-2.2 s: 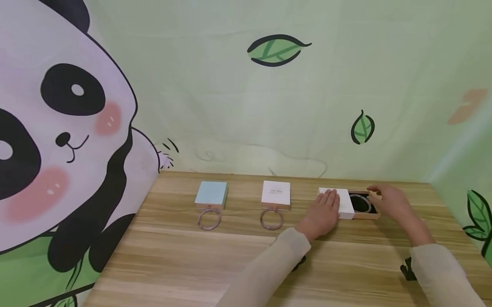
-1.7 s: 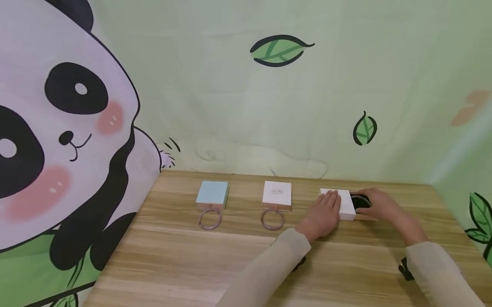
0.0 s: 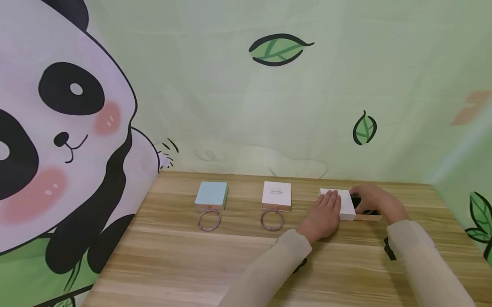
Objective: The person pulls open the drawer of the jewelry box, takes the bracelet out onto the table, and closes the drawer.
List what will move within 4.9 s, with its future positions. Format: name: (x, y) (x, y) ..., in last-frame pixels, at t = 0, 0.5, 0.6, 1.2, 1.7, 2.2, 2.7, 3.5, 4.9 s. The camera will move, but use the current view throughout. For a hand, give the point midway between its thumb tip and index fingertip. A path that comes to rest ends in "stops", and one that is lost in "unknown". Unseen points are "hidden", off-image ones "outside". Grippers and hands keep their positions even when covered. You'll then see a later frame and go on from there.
pale lilac bracelet: hidden (364, 203) (364, 203) (363, 222) (352, 233) stops
right hand: (341, 201) (344, 202) (346, 201) (344, 216) (334, 228) (331, 226) (331, 227) (331, 226) (367, 202)

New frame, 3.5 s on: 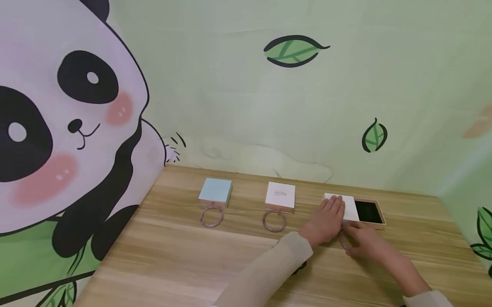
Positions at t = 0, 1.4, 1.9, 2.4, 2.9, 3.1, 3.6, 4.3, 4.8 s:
right hand: (333, 232) (371, 210) (369, 211) (366, 212) (361, 212) (359, 212) (348, 212) (346, 212) (351, 212)

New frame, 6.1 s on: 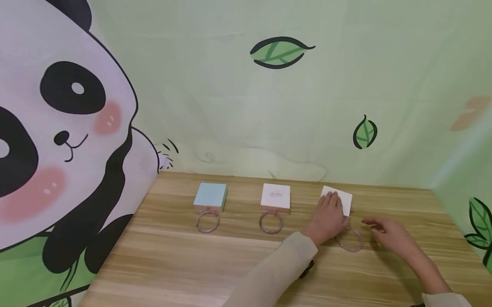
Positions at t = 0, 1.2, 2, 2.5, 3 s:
pale lilac bracelet: (349, 239) (349, 239) (346, 234) (342, 229) (342, 229)

